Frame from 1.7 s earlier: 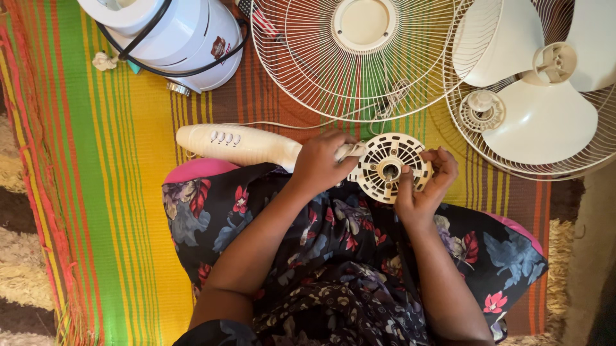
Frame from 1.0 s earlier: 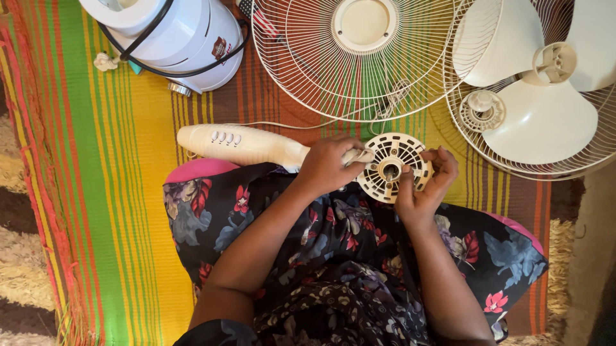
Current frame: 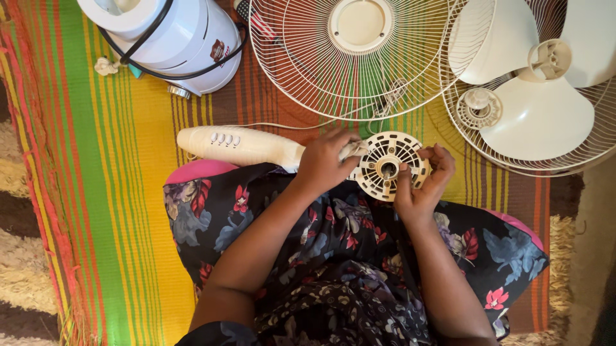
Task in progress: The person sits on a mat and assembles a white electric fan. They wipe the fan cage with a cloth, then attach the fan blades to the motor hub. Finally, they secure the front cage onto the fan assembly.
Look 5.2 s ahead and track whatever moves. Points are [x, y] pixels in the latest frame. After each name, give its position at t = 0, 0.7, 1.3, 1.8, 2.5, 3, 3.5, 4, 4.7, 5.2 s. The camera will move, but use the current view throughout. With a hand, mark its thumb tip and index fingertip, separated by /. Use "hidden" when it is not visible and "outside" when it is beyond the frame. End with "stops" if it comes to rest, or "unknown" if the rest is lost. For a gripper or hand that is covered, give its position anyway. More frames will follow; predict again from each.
small beige cloth: [352, 150] [384, 200] [397, 183] [470, 164] [486, 159] stops
white fan body with motor: [310, 157] [315, 156] [329, 138] [346, 137] [352, 135] [349, 136] stops
round white plastic lock nut: [478, 108] [478, 108] [478, 108] [478, 108] [478, 108] [478, 108] [514, 81] [467, 132] [452, 122] [452, 122]
white three-blade fan propeller: [550, 62] [550, 62] [550, 62] [550, 62] [550, 62] [550, 62] [550, 62] [550, 62] [550, 62] [588, 28]
left hand: [358, 157]/[356, 142] [389, 204]/[390, 190] [395, 205]/[397, 167] [396, 159]/[384, 116] [406, 156]/[402, 111] [401, 152]/[399, 109] [402, 148]/[398, 109] stops
right hand: [407, 166]/[436, 147] [414, 181]/[422, 175] [400, 187]/[407, 171] [476, 165]/[488, 148] [567, 130]/[605, 144] [538, 104]/[584, 89] [527, 101]/[558, 73] [486, 126]/[490, 110] [570, 125]/outside [554, 102]/outside

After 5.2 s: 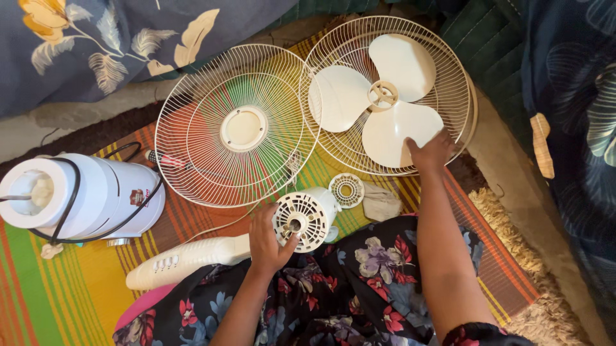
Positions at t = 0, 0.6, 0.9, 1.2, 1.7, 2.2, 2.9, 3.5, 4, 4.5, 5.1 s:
white fan body with motor: [244, 246] [239, 247] [234, 250] [233, 249] [231, 251] [234, 249] [232, 252] [232, 251] [235, 250] [234, 252] [231, 257]
white three-blade fan propeller: [383, 95] [379, 93] [377, 66] [310, 84] [254, 124] [211, 144] stops
white wire rear fan cage: [386, 98] [386, 98] [386, 98] [386, 98] [386, 98] [386, 98] [369, 102] [370, 100] [374, 104] [395, 106] [399, 98]
right hand: [405, 140]/[449, 126] [424, 132]/[427, 123] [417, 121]/[418, 114] [369, 143]/[348, 147] [314, 167]/[301, 167] [373, 180]/[374, 154] [371, 187]/[371, 165] [433, 135]/[435, 130] [429, 151]/[438, 136] [477, 139]/[481, 127] [505, 151]/[523, 137]

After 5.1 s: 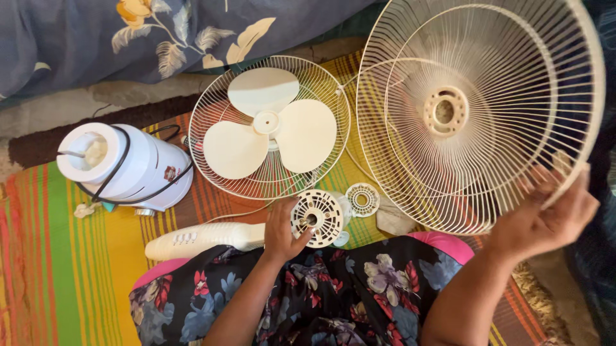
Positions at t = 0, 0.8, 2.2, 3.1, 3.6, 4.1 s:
round white plastic lock nut: [362, 200] [362, 200] [362, 200] [401, 184] [425, 174] [491, 232]
white wire rear fan cage: [448, 111] [330, 183] [274, 218] [303, 207] [301, 208] [283, 217]
left hand: [313, 229]/[297, 199] [249, 198]/[260, 181] [292, 231]/[268, 197] [333, 254]/[325, 214] [332, 255]/[325, 216] [329, 254]/[320, 214]
right hand: [552, 180]/[576, 168] [507, 202]/[514, 179] [450, 177]/[423, 171] [429, 184]/[415, 172] [447, 180]/[427, 158] [496, 246]/[488, 193]

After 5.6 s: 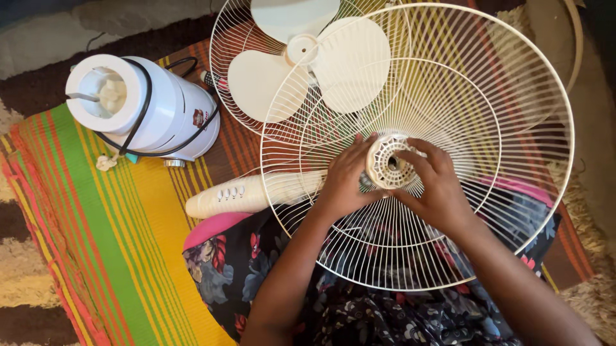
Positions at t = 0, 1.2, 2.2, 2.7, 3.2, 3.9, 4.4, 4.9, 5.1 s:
round white plastic lock nut: [392, 161] [383, 154] [377, 150] [378, 151] [381, 148] [384, 146] [381, 147] [378, 147] [375, 148]
white wire rear fan cage: [397, 159] [393, 150] [394, 144] [394, 145] [408, 145] [399, 141] [397, 143] stops
left hand: [393, 198]/[383, 142] [403, 174]/[376, 129] [403, 152]/[368, 126] [401, 165]/[383, 126] [404, 162]/[382, 123] [416, 154]/[387, 117] [405, 165]/[398, 121] [404, 152]/[371, 125] [394, 169]/[376, 124]
right hand: [393, 192]/[400, 151] [540, 113]/[521, 79] [535, 107]/[510, 71] [526, 109]/[522, 72] [444, 193]/[441, 152] [432, 187]/[431, 149] stops

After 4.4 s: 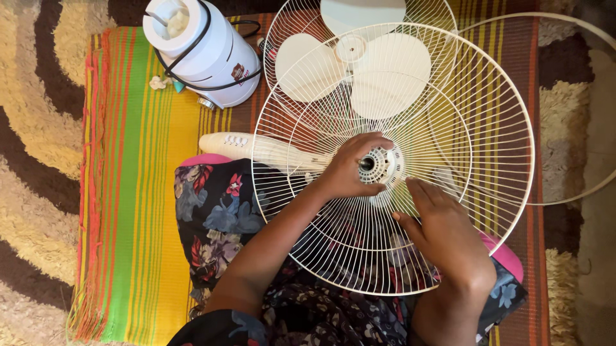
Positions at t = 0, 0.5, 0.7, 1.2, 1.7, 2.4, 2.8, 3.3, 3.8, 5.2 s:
left hand: [387, 191]/[393, 145] [392, 180]/[365, 138] [377, 192]/[373, 141] [393, 173]/[381, 137] [344, 153]/[348, 137] [352, 146]/[370, 141] [345, 147]/[355, 136] [352, 146]/[370, 138] [382, 185]/[346, 150] [391, 182]/[349, 145]

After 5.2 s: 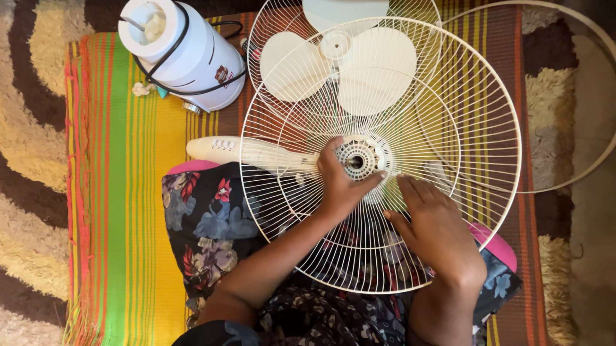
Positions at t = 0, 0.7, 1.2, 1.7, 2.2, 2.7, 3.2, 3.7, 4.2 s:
left hand: [383, 175]/[339, 139] [391, 174]/[347, 142] [377, 186]/[353, 132] [360, 191]/[365, 131] [377, 184]/[355, 139] [392, 169]/[358, 136] [380, 188]/[377, 147] [393, 173]/[357, 139] [375, 195]/[374, 142]

